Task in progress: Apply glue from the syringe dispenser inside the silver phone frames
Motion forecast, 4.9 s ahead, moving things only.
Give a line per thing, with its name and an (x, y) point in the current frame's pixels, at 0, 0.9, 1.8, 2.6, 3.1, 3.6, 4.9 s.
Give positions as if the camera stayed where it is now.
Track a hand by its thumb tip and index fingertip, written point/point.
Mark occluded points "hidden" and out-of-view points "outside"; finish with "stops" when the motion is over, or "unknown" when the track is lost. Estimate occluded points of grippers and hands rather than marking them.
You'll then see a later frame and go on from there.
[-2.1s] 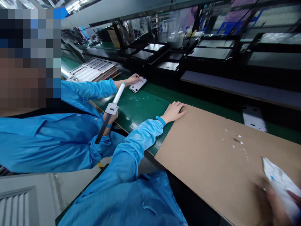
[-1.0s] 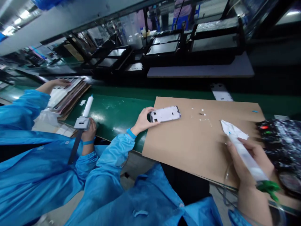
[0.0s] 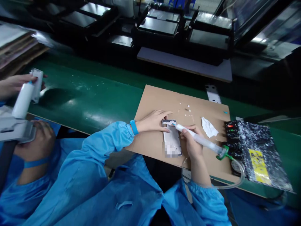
glue syringe with green cap: (200, 139) (193, 137) stops
right hand: (182, 128)/(184, 130) (176, 126)/(178, 127) (176, 125)/(180, 127) (178, 125)/(181, 127) stops

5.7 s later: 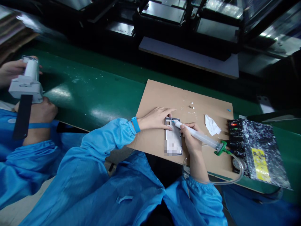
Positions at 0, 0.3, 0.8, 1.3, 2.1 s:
glue syringe with green cap: (198, 136) (197, 136) (197, 135) (202, 137) (209, 142)
silver phone frame: (173, 136) (173, 136) (173, 137) (173, 136) (140, 58)
left hand: (172, 130)/(178, 112) (171, 129)/(178, 112) (171, 130)/(178, 112) (172, 129)/(178, 109) (146, 81)/(145, 80)
right hand: (181, 124)/(183, 127) (181, 124)/(183, 127) (180, 124)/(183, 126) (185, 123)/(186, 125) (198, 125)/(196, 126)

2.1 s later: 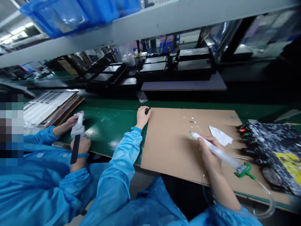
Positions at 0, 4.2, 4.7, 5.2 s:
silver phone frame: hidden (122, 101) (127, 100) (175, 135)
left hand: (149, 110)/(149, 109) (153, 113)/(152, 109) (132, 103)/(123, 100) (160, 142)/(163, 127)

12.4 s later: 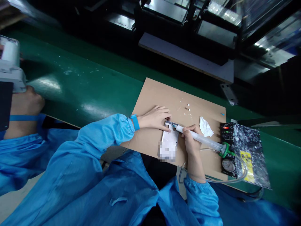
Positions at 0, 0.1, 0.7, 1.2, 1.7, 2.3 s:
glue syringe with green cap: (200, 139) (200, 138) (199, 138) (199, 138) (199, 138) (207, 139)
silver phone frame: (169, 141) (169, 140) (169, 140) (170, 141) (170, 141) (158, 110)
left hand: (170, 132)/(167, 122) (170, 132)/(167, 122) (170, 131)/(167, 122) (170, 132)/(167, 122) (170, 131)/(167, 122) (156, 97)/(155, 89)
right hand: (183, 127)/(185, 132) (183, 127)/(185, 132) (183, 126)/(185, 131) (182, 126)/(185, 130) (182, 126)/(185, 130) (190, 126)/(191, 129)

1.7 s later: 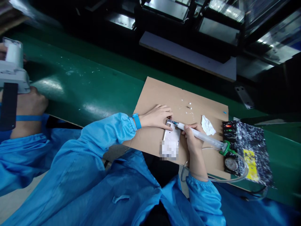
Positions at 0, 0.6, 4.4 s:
glue syringe with green cap: (201, 136) (209, 138) hidden
silver phone frame: (171, 139) (159, 109) (172, 72)
left hand: (171, 130)/(169, 121) (157, 96)/(156, 88) (116, 62)/(104, 53)
right hand: (184, 125)/(186, 129) (191, 125)/(193, 128) unknown

